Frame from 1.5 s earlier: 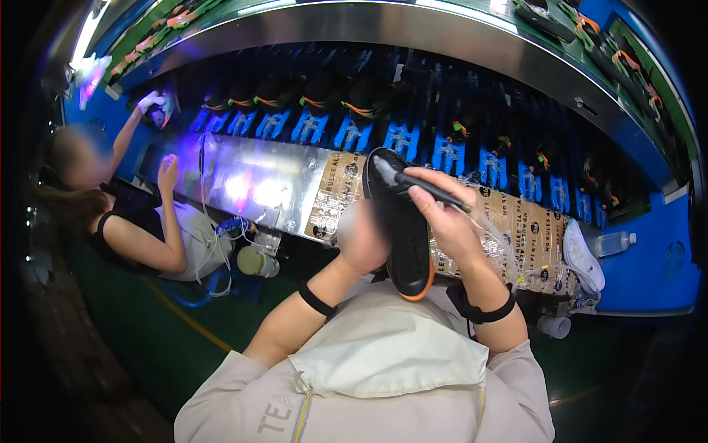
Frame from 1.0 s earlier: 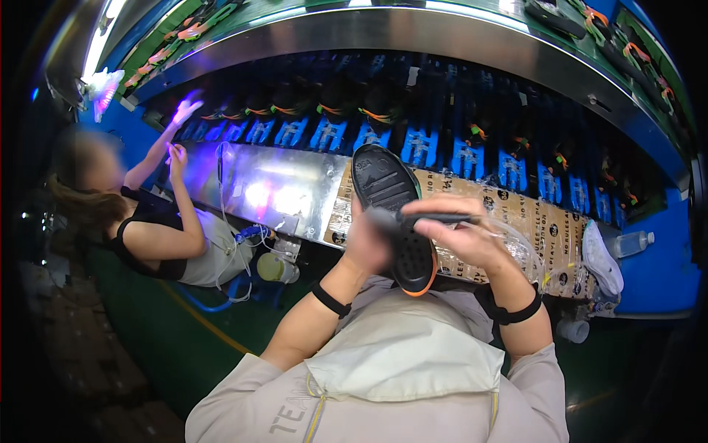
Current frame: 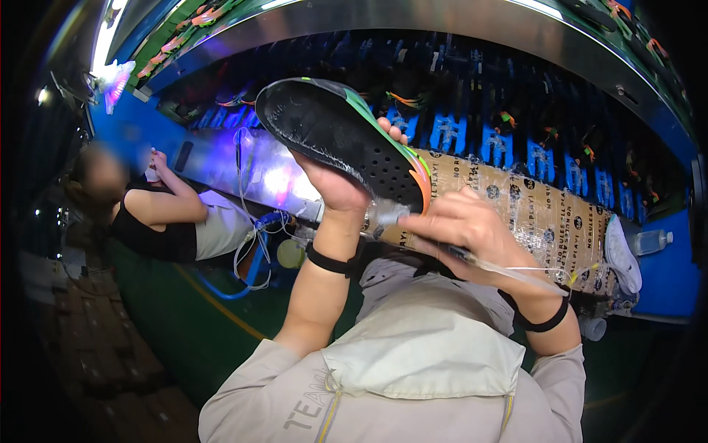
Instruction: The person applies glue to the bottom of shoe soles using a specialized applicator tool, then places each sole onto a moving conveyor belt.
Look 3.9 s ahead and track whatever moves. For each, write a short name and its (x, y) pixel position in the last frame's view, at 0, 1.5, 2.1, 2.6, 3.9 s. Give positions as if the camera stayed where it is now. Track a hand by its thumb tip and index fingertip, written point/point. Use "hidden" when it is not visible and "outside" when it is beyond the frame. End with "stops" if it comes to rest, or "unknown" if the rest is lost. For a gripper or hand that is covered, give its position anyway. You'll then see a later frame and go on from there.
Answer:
glue applicator brush with tube: (434, 240) (468, 220) (478, 193) (443, 180) (404, 190)
black sole with orange and green trim: (345, 144) (438, 129) (394, 226) (422, 206) (394, 182)
left hand: (283, 140)/(371, 112) (440, 77)/(447, 118) (362, 215)/(404, 221) (389, 207)/(432, 201) (363, 192)/(402, 172)
right hand: (422, 244)/(408, 225) (462, 235)/(444, 213) (468, 192)/(464, 183) (429, 181)/(431, 167) (400, 194)/(393, 174)

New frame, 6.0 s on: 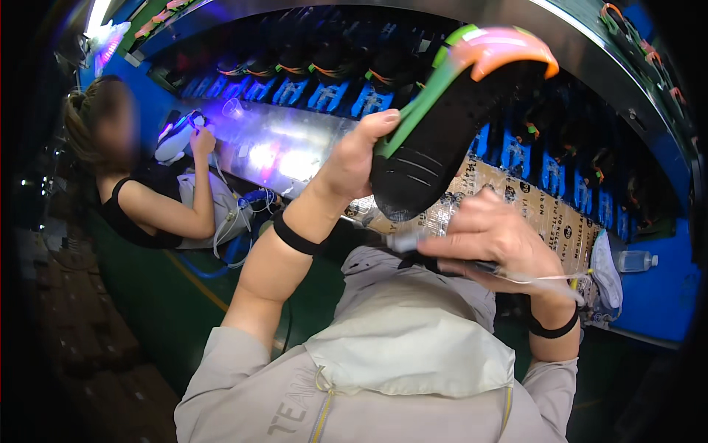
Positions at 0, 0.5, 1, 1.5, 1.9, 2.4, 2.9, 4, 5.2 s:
glue applicator brush with tube: (456, 258) (462, 241) (529, 156) (485, 163) (450, 218) (499, 205) (491, 208) (496, 211) (459, 187)
black sole with orange and green trim: (451, 122) (465, 156) (431, 165) (424, 169) (399, 163) (342, 116) outside outside hidden
black sole with orange and green trim: hidden hidden hidden hidden hidden hidden outside outside (409, 203)
left hand: (390, 109)/(440, 116) (446, 120)/(463, 146) (399, 139)/(445, 156) (390, 153)/(441, 164) (365, 152)/(414, 153) (289, 108)/(357, 99) outside outside (364, 174)/(420, 172)
right hand: (446, 260)/(430, 241) (452, 254)/(434, 233) (506, 162)/(507, 140) (464, 175)/(462, 148) (440, 229)/(431, 200) (494, 206)/(498, 189) (487, 209)/(491, 194) (491, 210)/(494, 196) (441, 185)/(438, 174)

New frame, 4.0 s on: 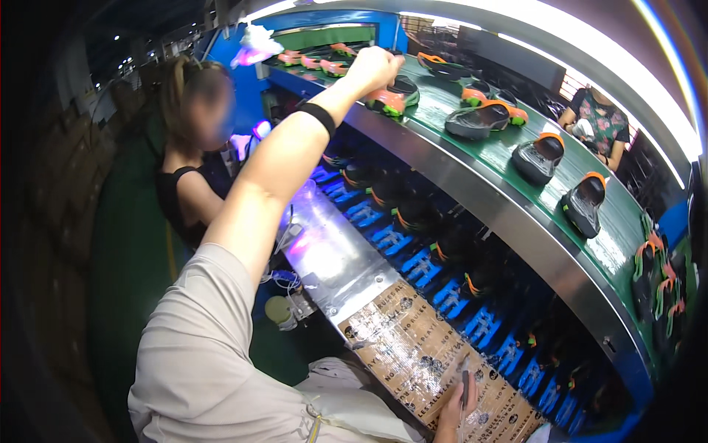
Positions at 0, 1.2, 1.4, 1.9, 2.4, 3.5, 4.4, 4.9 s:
glue applicator brush with tube: (465, 385) (447, 363) (448, 356) (419, 393) (430, 353) (386, 389) (427, 373) (447, 364)
black sole with orange and green trim: (394, 96) (403, 357) (407, 363) (404, 340) (407, 357) (387, 290) (462, 318) (426, 276)
left hand: (396, 67)/(384, 73) (381, 317)/(423, 336) (387, 323)/(426, 342) (386, 305)/(428, 325) (387, 316)/(428, 332) (354, 249)/(415, 276) (491, 284)/(475, 314) (411, 231)/(441, 254)
right hand: (461, 383)/(469, 373) (434, 357)/(437, 348) (434, 346)/(437, 337) (409, 390)/(412, 379) (423, 352)/(425, 337) (382, 385)/(383, 369) (415, 373)/(412, 354) (438, 367)/(440, 352)

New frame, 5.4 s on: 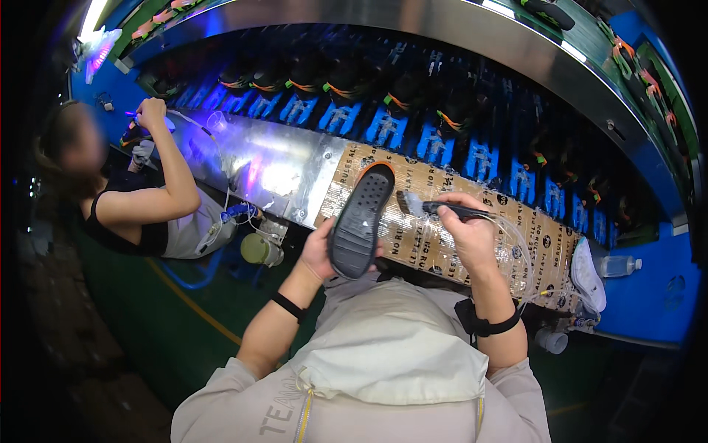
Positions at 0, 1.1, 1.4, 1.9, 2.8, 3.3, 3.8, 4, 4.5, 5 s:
glue applicator brush with tube: (454, 210) (398, 196) (401, 194) (410, 194) (403, 247) (417, 248) (433, 269) (435, 274) (434, 262) (483, 168)
black sole with orange and green trim: (361, 220) (387, 206) (385, 201) (372, 189) (340, 145) (345, 120) (429, 152) (437, 173) (426, 173) (399, 203)
left hand: (330, 212)/(372, 220) (355, 206)/(398, 194) (350, 202)/(396, 187) (335, 191)/(384, 176) (296, 160)/(376, 146) (290, 136)/(389, 133) (375, 130)/(419, 144) (402, 138)/(428, 160) (398, 138)/(420, 159) (369, 180)/(415, 197)
right hand: (438, 208)/(435, 200) (391, 197)/(391, 175) (393, 196)/(391, 177) (389, 212)/(385, 193) (391, 266)/(379, 246) (403, 284)/(388, 263) (417, 285)/(403, 261) (416, 283)/(398, 265) (417, 270)/(401, 249) (465, 173)/(467, 155)

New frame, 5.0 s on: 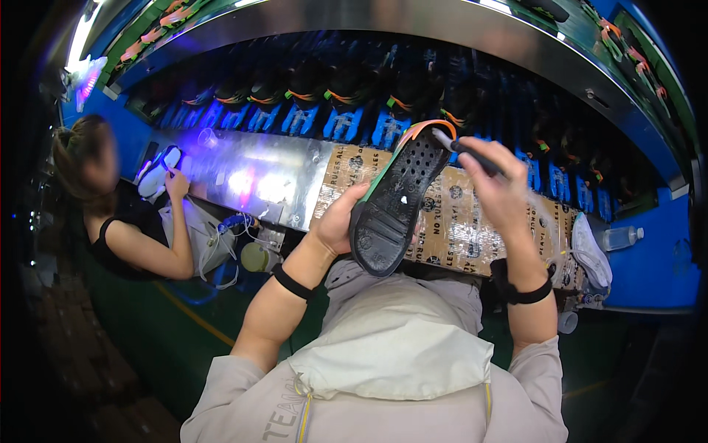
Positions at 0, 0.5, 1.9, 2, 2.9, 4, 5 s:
glue applicator brush with tube: (476, 157) (418, 209) (461, 214) (460, 213) (459, 210) (418, 185) (407, 195)
black sole with orange and green trim: (398, 199) (382, 191) outside outside outside hidden hidden
black sole with orange and green trim: hidden hidden (187, 1) (187, 1) (181, 18) (383, 214) (371, 200)
left hand: (367, 180)/(413, 193) (343, 181)/(388, 181) outside outside (194, 20)/(183, 24) (337, 184)/(388, 177) (324, 172)/(375, 160)
right hand: (459, 164)/(459, 146) (408, 231)/(402, 208) (456, 215)/(458, 201) (457, 216)/(458, 202) (455, 210)/(457, 197) (400, 185)/(397, 175) (391, 208)/(388, 188)

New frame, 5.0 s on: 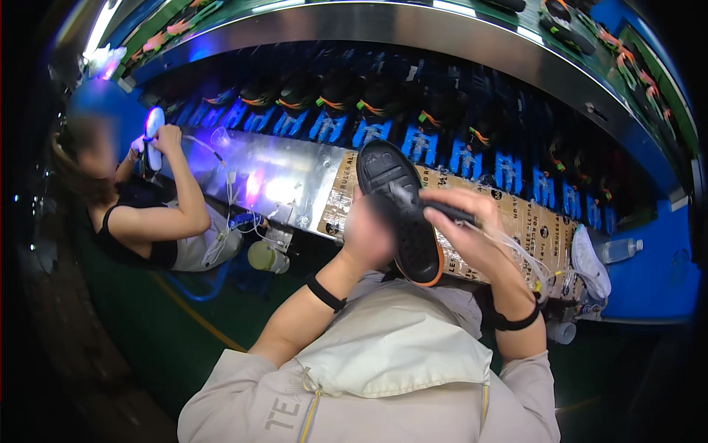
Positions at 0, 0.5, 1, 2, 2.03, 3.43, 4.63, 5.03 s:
glue applicator brush with tube: (442, 208) (422, 226) (406, 230) (429, 226) (429, 211) (427, 180) (391, 174) (384, 203)
black sole with orange and green trim: (400, 213) (396, 216) (351, 174) (413, 137) (417, 139) (373, 207) (375, 192) (365, 184)
left hand: (354, 183)/(405, 173) (347, 182)/(399, 172) (299, 157)/(373, 147) (365, 70)/(425, 89) (383, 70)/(435, 97) (349, 210)/(390, 206) (342, 199)/(384, 182) (337, 191)/(380, 176)
right hand: (426, 221)/(424, 201) (413, 228)/(404, 211) (396, 238)/(387, 220) (414, 231)/(398, 211) (416, 223)/(402, 201) (410, 179)/(409, 173) (378, 179)/(375, 160) (371, 195)/(364, 177)

